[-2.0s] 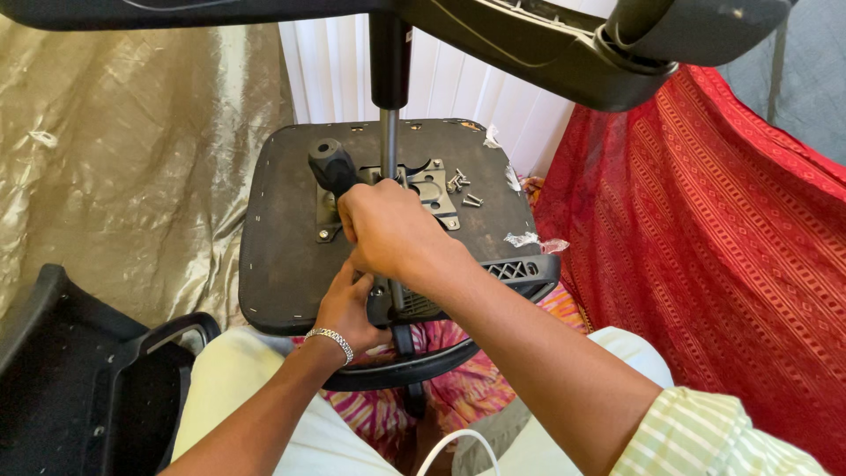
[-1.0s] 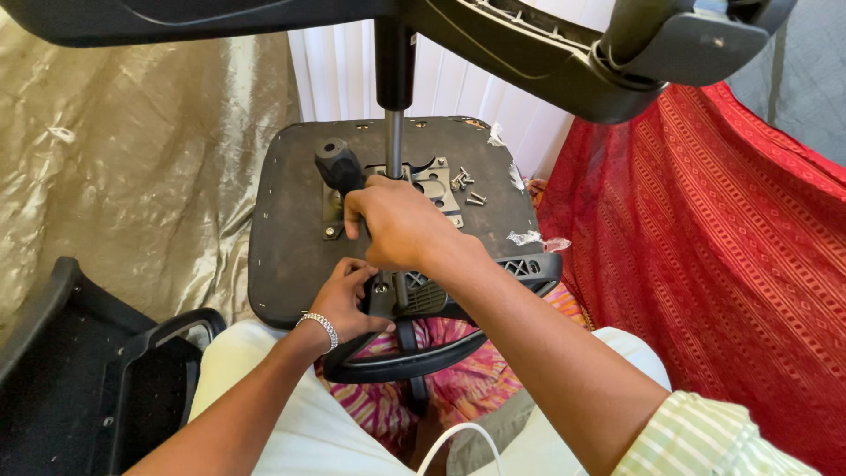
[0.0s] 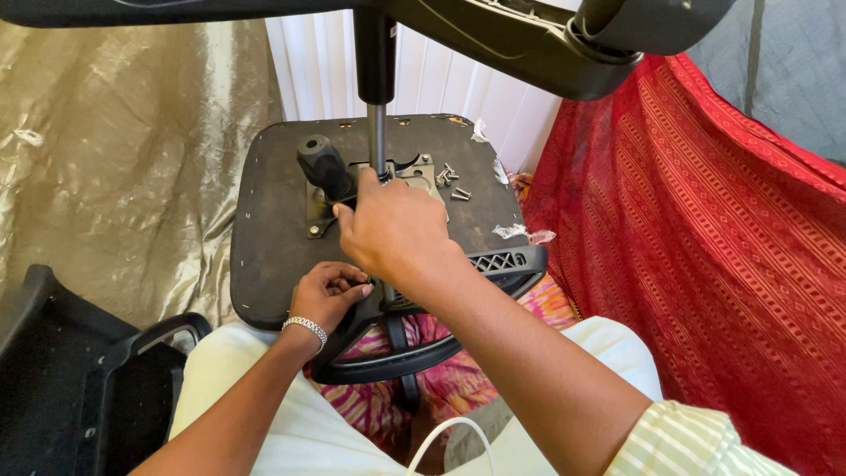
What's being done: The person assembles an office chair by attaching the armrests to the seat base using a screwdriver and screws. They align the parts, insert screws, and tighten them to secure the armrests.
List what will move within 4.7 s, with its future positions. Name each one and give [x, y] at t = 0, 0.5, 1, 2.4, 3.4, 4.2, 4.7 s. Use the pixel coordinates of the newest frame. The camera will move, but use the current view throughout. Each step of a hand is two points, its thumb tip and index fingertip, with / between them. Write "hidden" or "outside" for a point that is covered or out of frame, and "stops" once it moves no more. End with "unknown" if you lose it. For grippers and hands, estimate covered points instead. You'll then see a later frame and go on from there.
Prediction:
left hand: [367, 290]/[361, 278] [370, 291]/[361, 277] [367, 290]/[361, 281] [370, 290]/[362, 281] [369, 290]/[362, 281] [388, 319]/[370, 256] [389, 317]/[378, 266]
right hand: [352, 213]/[379, 195] [349, 257]/[348, 228] [357, 244]/[359, 215] [357, 226]/[365, 222] [365, 223]/[372, 223] [328, 221]/[333, 198] [290, 202]/[339, 230]

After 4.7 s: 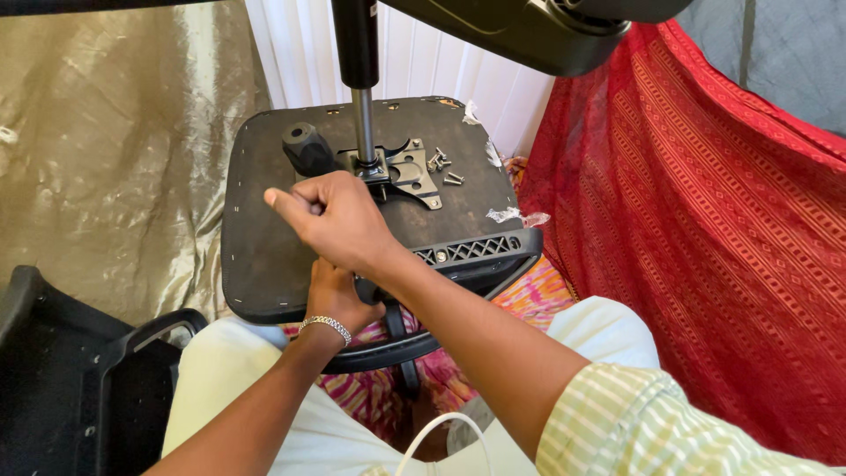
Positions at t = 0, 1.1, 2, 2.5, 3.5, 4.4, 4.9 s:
black-handled screwdriver: [317, 212] hidden hidden hidden hidden hidden [312, 245]
left hand: [380, 308]/[368, 257] [381, 304]/[359, 260] [351, 263]/[346, 257] [356, 267]/[345, 260] [363, 292]/[348, 263] [365, 292]/[351, 268] [353, 276]/[341, 263]
right hand: [268, 195]/[322, 221] [329, 219]/[319, 201] [312, 185]/[338, 143] [331, 196]/[338, 177] [336, 201]/[348, 187] [323, 231]/[325, 203] [321, 272]/[318, 236]

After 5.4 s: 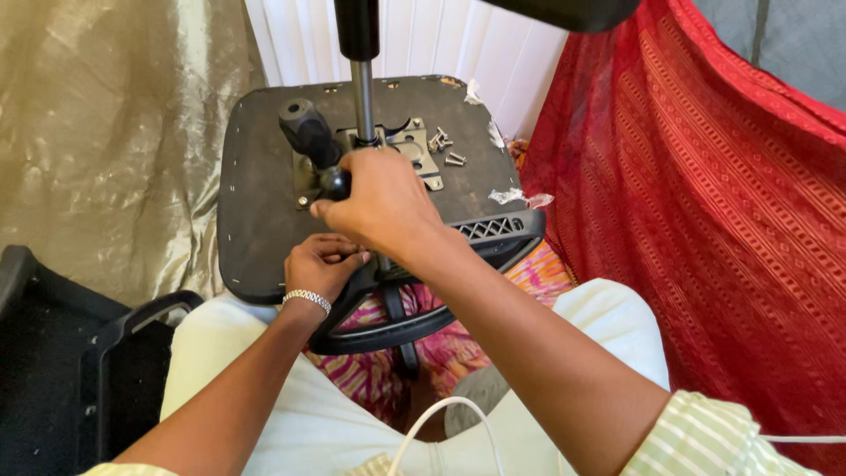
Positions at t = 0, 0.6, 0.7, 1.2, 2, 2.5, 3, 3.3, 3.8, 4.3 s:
black-handled screwdriver: [338, 189] hidden hidden hidden hidden hidden [347, 207] hidden hidden hidden
left hand: [365, 263]/[351, 256] [366, 273]/[349, 252] [371, 277]/[353, 251] [358, 266]/[350, 253] [372, 294]/[356, 247] [370, 294]/[359, 242] [371, 292]/[358, 246] [372, 289]/[365, 249] [360, 272]/[331, 236] [389, 278]/[371, 254]
right hand: [322, 212]/[351, 194] [308, 203]/[311, 190] [315, 210]/[310, 185] [297, 170]/[335, 160] [342, 191]/[357, 155] [344, 212]/[340, 195] [354, 216]/[342, 193] [319, 215]/[334, 200] [340, 216]/[350, 166] [372, 220]/[379, 188]

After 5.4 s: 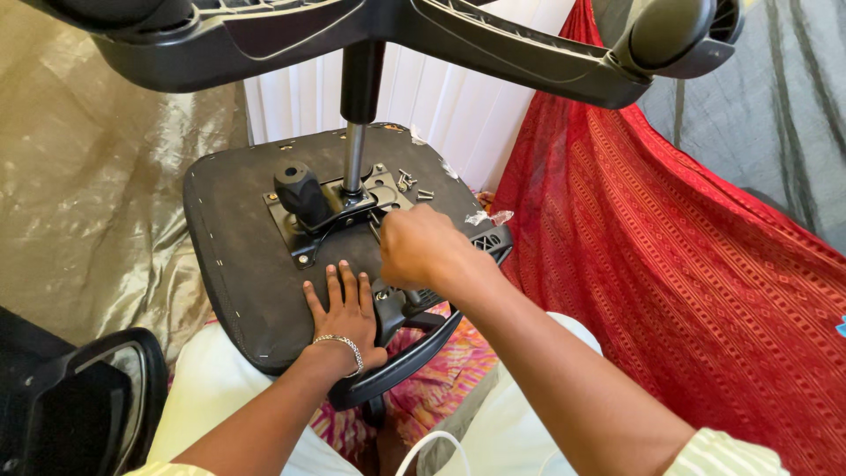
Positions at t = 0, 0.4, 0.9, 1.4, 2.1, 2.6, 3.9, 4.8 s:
black-handled screwdriver: hidden hidden hidden [362, 248] [376, 233] [426, 244] [396, 251] [399, 244]
left hand: [379, 353]/[357, 273] [381, 357]/[357, 274] [380, 306]/[377, 291] [372, 307]/[366, 288] [374, 302]/[367, 290] [363, 300]/[369, 290] [374, 299]/[371, 293] [377, 298]/[373, 291]
right hand: [399, 268]/[403, 262] [387, 220]/[407, 223] [386, 248]/[376, 221] [373, 272]/[353, 253] [368, 243]/[380, 212] [439, 191]/[457, 183] [381, 254]/[389, 227] [389, 244]/[402, 204]

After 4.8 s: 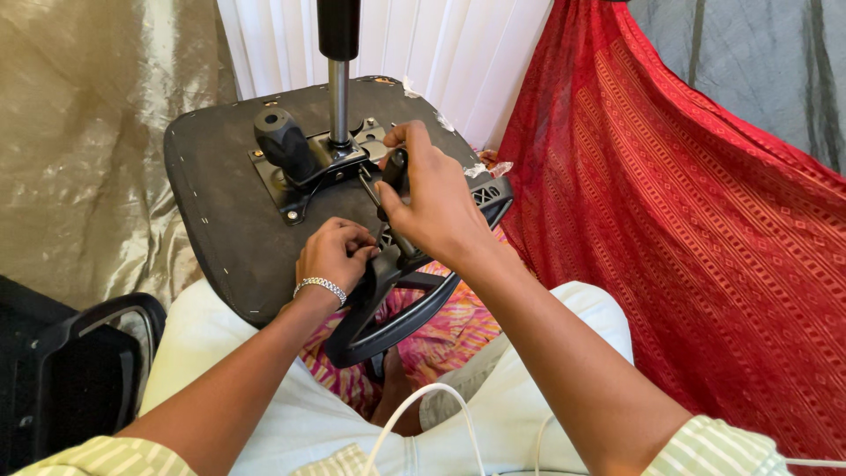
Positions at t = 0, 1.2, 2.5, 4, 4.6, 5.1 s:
black-handled screwdriver: [391, 185] [382, 223] [386, 209] [378, 188] [387, 204] [385, 216]
left hand: [375, 250]/[371, 243] [386, 277]/[373, 237] stops
right hand: [380, 185]/[394, 142] [384, 191]/[380, 175] [387, 193]/[384, 188] [375, 191]/[367, 170] [386, 191]/[386, 178] [392, 198]/[388, 178]

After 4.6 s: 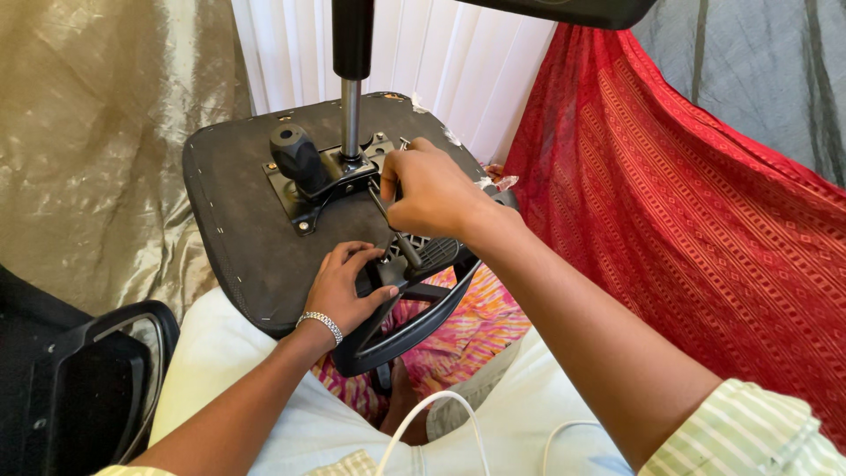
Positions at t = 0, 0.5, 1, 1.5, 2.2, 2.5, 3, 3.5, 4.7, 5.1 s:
black-handled screwdriver: [394, 218] [392, 230] [394, 206] [387, 198] [434, 225] [432, 232] stops
small silver screw: [385, 258] [384, 258] [384, 258] [385, 259] [385, 260] hidden hidden hidden hidden [382, 238]
left hand: [391, 292]/[379, 253] [391, 292]/[379, 253] [390, 293]/[378, 253] [388, 280]/[377, 255] [389, 267]/[383, 255] [388, 266]/[376, 258] [389, 266]/[377, 256] [388, 265]/[378, 255] [387, 261]/[376, 250] [384, 235]/[373, 231]
right hand: [393, 206]/[393, 193] [399, 213]/[395, 192] [393, 208]/[380, 185] [382, 203]/[386, 170] [436, 247]/[431, 234] [436, 252]/[424, 243] stops

